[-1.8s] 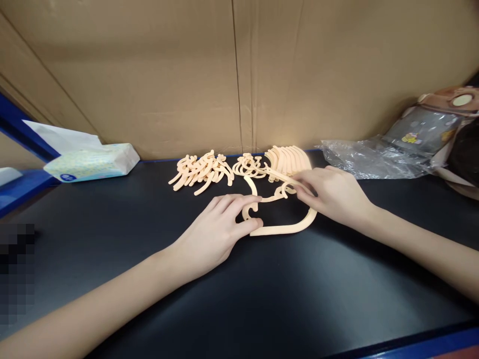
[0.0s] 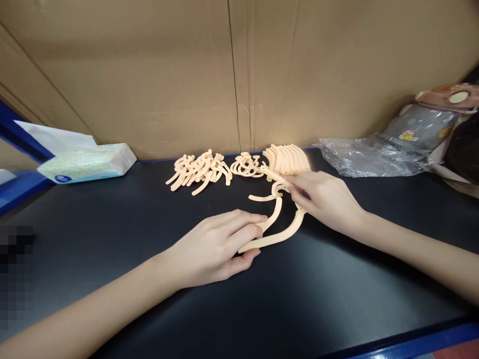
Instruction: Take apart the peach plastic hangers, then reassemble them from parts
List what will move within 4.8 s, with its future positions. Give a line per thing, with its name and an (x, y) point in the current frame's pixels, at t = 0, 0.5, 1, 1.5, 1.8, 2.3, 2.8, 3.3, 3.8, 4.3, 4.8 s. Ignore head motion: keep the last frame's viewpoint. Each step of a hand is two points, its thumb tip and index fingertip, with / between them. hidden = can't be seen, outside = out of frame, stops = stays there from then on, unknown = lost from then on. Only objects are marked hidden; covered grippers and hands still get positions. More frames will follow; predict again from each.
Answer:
peach folding hanger: (288, 224) (288, 225) (284, 226) (277, 231) (271, 227) (240, 247) (242, 238) (233, 233) (232, 233) (230, 227) (230, 227)
small notched peach hanger extension: (271, 194) (271, 194) (271, 194) (271, 194) (271, 194) (271, 194) (271, 194) (271, 194) (273, 195) (275, 198) (283, 210)
left hand: (255, 248)/(261, 245) (253, 247)/(265, 247) (248, 239)/(263, 238) (248, 230)/(256, 230) (240, 219)/(248, 211) (248, 221)/(252, 213) (244, 224)/(247, 202) (237, 215)/(235, 209) (234, 213)/(235, 209) (227, 210)/(235, 209) (225, 212)/(234, 212)
right hand: (295, 187)/(286, 188) (291, 193)/(285, 195) (285, 201)/(275, 193) (282, 213)/(271, 208) (282, 215)/(265, 202) (273, 244)/(257, 237) (276, 234)/(255, 230) (276, 237)/(263, 232) (286, 198)/(283, 198) (289, 203)/(284, 202) (287, 212)/(278, 220)

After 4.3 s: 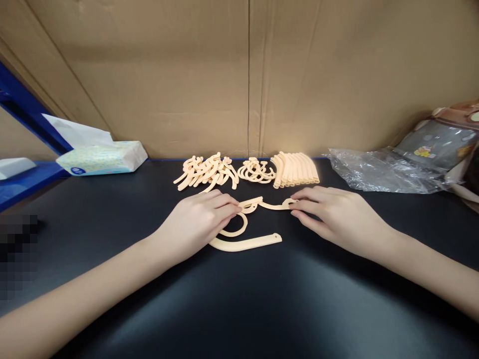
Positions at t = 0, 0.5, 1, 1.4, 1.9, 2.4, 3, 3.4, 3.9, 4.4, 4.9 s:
peach folding hanger: (235, 231) (235, 232) (241, 239) (246, 238) (249, 232) (250, 232) (257, 231) (258, 233) (259, 235) stops
small notched peach hanger extension: (284, 205) (293, 219) (288, 219) (288, 220) (291, 218) (289, 218) (290, 222) (292, 225) (292, 230) (290, 233) (295, 235)
left hand: (234, 214)/(241, 214) (231, 216)/(240, 216) (256, 250)/(257, 239) (255, 251)/(250, 250) (254, 240)/(251, 243) (254, 238)/(247, 246) (255, 241)/(260, 243) (256, 244)/(254, 248) (256, 245)/(255, 249) stops
right hand: (298, 212)/(292, 211) (296, 221)/(286, 229) (302, 234)/(293, 238) (295, 226)/(288, 229) (293, 221)/(278, 216) (287, 229)/(282, 226) (281, 234)/(291, 239) (281, 236)/(297, 243) (282, 235)/(295, 240) (284, 237)/(298, 237) (283, 239)/(294, 239)

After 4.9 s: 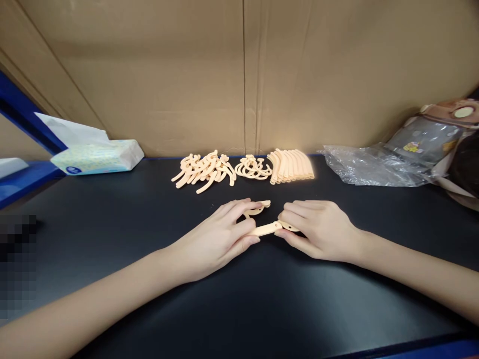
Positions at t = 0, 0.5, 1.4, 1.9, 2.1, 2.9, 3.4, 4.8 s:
peach folding hanger: (257, 229) (257, 231) (244, 229) (246, 226) (242, 226) (235, 234) (237, 237) (246, 230)
small notched peach hanger extension: (289, 225) (290, 228) (279, 203) (287, 206) (286, 205) (266, 226) (262, 235) hidden
left hand: (254, 239)/(251, 242) (256, 238)/(251, 243) (264, 256)/(251, 220) (246, 222)/(251, 214) (245, 219)/(251, 213) (237, 210)/(236, 205) (238, 210)/(236, 199) (225, 204)/(242, 202)
right hand: (278, 230)/(289, 231) (278, 229)/(292, 232) (289, 235)/(280, 238) (291, 208)/(278, 202) (287, 212)/(274, 203) (287, 235)/(262, 236) (273, 276)/(260, 246) (286, 240)/(259, 236)

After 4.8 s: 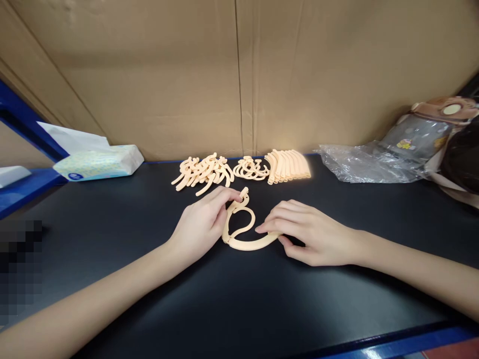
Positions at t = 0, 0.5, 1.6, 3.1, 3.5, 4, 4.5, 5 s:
peach folding hanger: (244, 229) (255, 227) (262, 228) (198, 213) (198, 213) (186, 210) stops
small notched peach hanger extension: hidden (266, 221) (249, 232) (183, 217) (183, 216) (180, 217) stops
left hand: (224, 206)/(241, 203) (236, 213)/(245, 204) (258, 254)/(259, 197) (196, 224)/(210, 203) (191, 224)/(207, 199) (235, 217)/(240, 199) (248, 238)/(261, 233) (247, 238)/(259, 234)
right hand: (283, 238)/(257, 235) (283, 219)/(262, 215) (273, 256)/(253, 215) unknown

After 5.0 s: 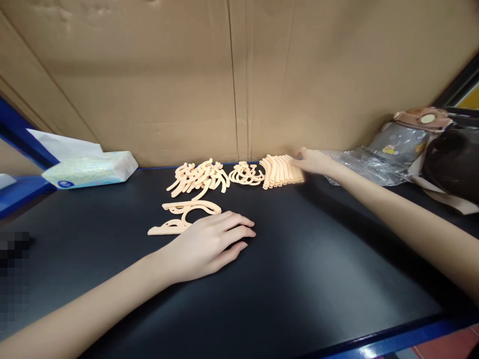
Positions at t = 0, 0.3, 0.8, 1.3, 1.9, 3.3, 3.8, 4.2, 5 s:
pair of long peach hanger arms: (298, 172) (298, 171) (294, 168) (265, 224) (265, 233) (269, 240) stops
peach hanger hook: hidden hidden hidden hidden hidden (253, 177) (246, 172) (236, 213) (238, 216)
left hand: (243, 244)/(255, 239) (243, 245)/(255, 240) (242, 243)/(252, 239) (247, 238)/(246, 219) (243, 244)/(249, 235) (252, 255)/(246, 238) (250, 257)/(242, 238) (229, 226)/(216, 247) (213, 201)/(207, 218)
right hand: (291, 162)/(295, 156) (293, 163)/(298, 155) (291, 163)/(287, 160) (267, 228)/(263, 222) (263, 238)/(258, 233) (259, 178)/(261, 177) (252, 175)/(253, 179) (244, 220)/(248, 225) (251, 215)/(262, 220)

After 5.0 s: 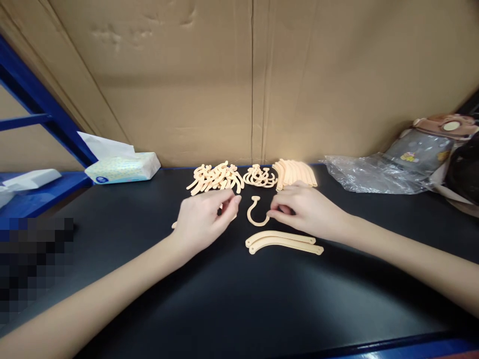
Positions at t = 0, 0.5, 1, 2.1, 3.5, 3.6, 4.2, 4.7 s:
small notched peach hanger extension: hidden hidden (220, 173) (225, 167) (294, 205) (293, 205) (295, 206) (298, 205)
small notched peach hanger extension: hidden hidden hidden hidden (214, 174) (215, 175) (216, 162) (282, 217)
left hand: (236, 198)/(229, 213) (229, 175)/(209, 176) (222, 180)/(209, 187) (221, 178)/(214, 181) (220, 178)/(207, 184) (223, 180)/(209, 186) (218, 163)/(209, 170) (270, 223)/(266, 225)
right hand: (270, 213)/(279, 218) (308, 209)/(309, 215) (311, 213)/(309, 218) (309, 215)/(307, 220) (311, 201)/(310, 203) (310, 202)/(310, 204) (311, 202)/(309, 203) (311, 209)/(301, 192)

